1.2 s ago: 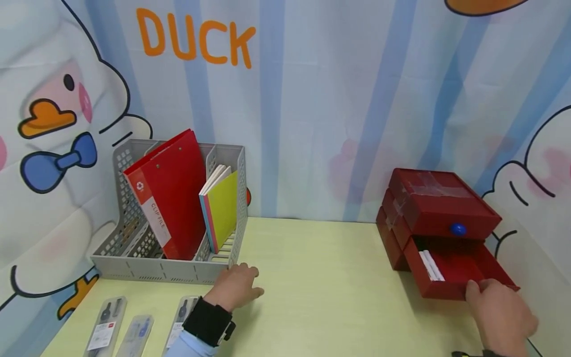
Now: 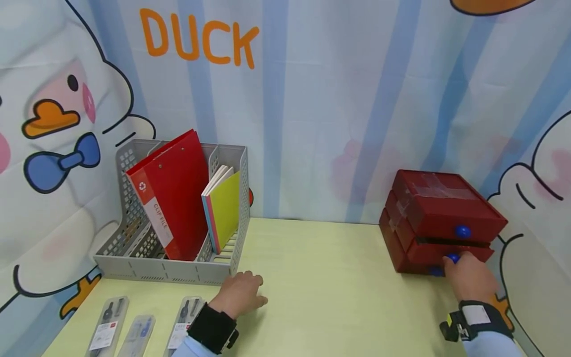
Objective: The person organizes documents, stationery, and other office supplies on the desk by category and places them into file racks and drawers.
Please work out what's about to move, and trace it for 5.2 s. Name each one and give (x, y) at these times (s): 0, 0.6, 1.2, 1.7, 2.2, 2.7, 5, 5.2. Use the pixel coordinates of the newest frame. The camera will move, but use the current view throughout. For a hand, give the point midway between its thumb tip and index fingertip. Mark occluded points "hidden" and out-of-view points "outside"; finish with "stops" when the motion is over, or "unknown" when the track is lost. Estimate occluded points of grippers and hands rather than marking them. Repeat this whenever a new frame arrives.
red bottom drawer with blue knob: (426, 270) (427, 268) (437, 270) (449, 289) (452, 299) stops
right hand: (439, 259) (425, 266) (428, 278) (444, 311) (452, 330) (455, 327) (332, 303) (328, 303)

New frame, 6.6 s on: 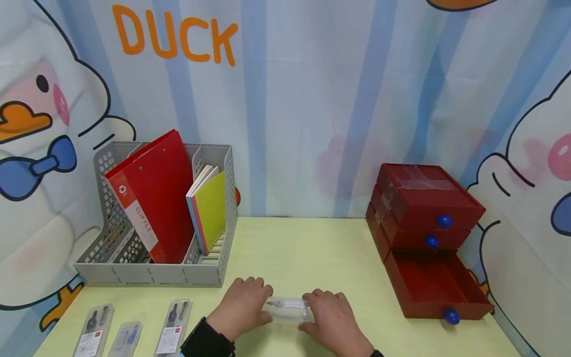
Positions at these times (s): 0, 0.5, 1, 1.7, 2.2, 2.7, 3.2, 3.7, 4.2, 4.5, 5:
clear plastic compass case: (289, 309) (342, 276) (416, 266) (409, 274) (409, 279) (408, 284) stops
clear case with black compass and white label: (172, 330) (172, 330) (172, 330) (172, 330) (172, 330) (172, 330) (176, 328) (180, 327) (184, 325) (216, 321) (247, 311)
left hand: (270, 300) (260, 287) (261, 285) (259, 286) (257, 287) (243, 289) (214, 293) (196, 303) (210, 303) (230, 289) (250, 272)
right hand: (300, 304) (348, 279) (413, 277) (407, 282) unknown

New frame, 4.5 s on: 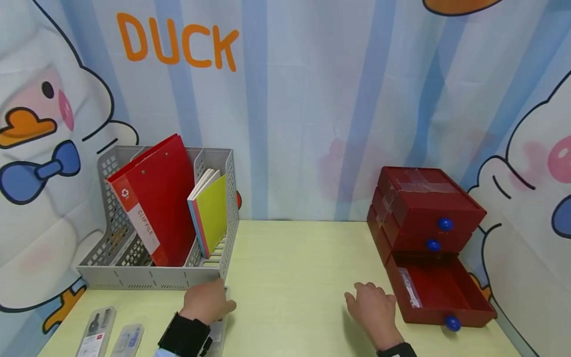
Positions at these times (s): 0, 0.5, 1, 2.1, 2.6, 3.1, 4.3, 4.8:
clear case with black compass and white label: (217, 324) (248, 314) (269, 307) (301, 293) (336, 275) (386, 268) (424, 281) (424, 284)
left hand: (231, 292) (251, 275) (260, 270) (257, 268) (252, 283) (254, 283) stops
right hand: (347, 283) (319, 291) (275, 303) (311, 293) (342, 279) (384, 275) (422, 292) unknown

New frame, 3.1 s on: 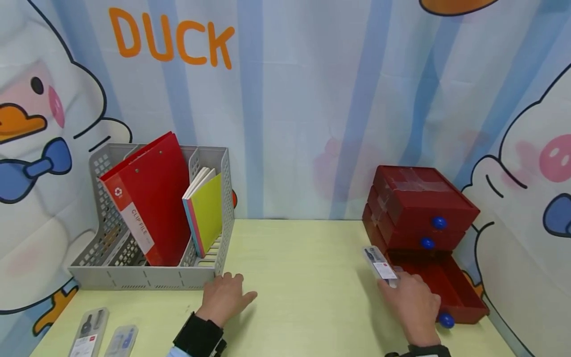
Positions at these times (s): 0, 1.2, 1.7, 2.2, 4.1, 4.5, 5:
clear case with black compass and white label: (381, 267) (419, 279) (418, 282) stops
clear case with blue compass: (121, 343) (121, 343) (121, 343) (121, 343) (162, 339) (194, 333) (224, 326)
left hand: (250, 282) (251, 286) (251, 286) (241, 286) (182, 305) (207, 293) (228, 282)
right hand: (380, 274) (417, 290) unknown

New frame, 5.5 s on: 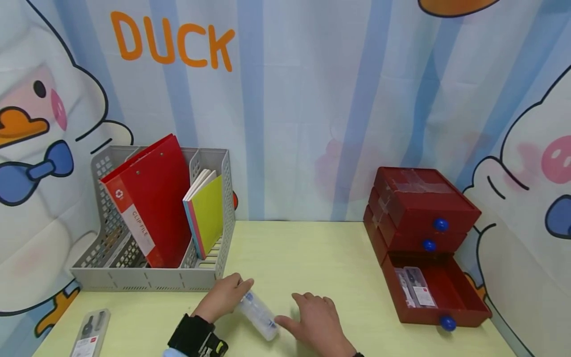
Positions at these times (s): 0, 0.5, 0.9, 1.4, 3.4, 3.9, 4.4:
clear case with blue compass: (258, 314) (274, 309) (294, 297) (331, 284) hidden hidden hidden
left hand: (251, 278) (265, 277) (258, 279) (255, 287) (250, 290) (249, 291) (244, 293)
right hand: (286, 299) (279, 306) (301, 300) (334, 287) unknown

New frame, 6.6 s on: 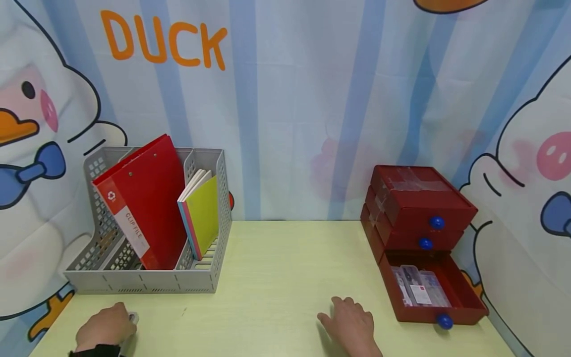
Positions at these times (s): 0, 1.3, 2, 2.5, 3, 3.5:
clear case with black compass and white label: hidden (234, 327) (265, 310) (283, 301) (314, 282) (363, 275)
right hand: (323, 300) (320, 302) (276, 310) (291, 301) (319, 287) (362, 280)

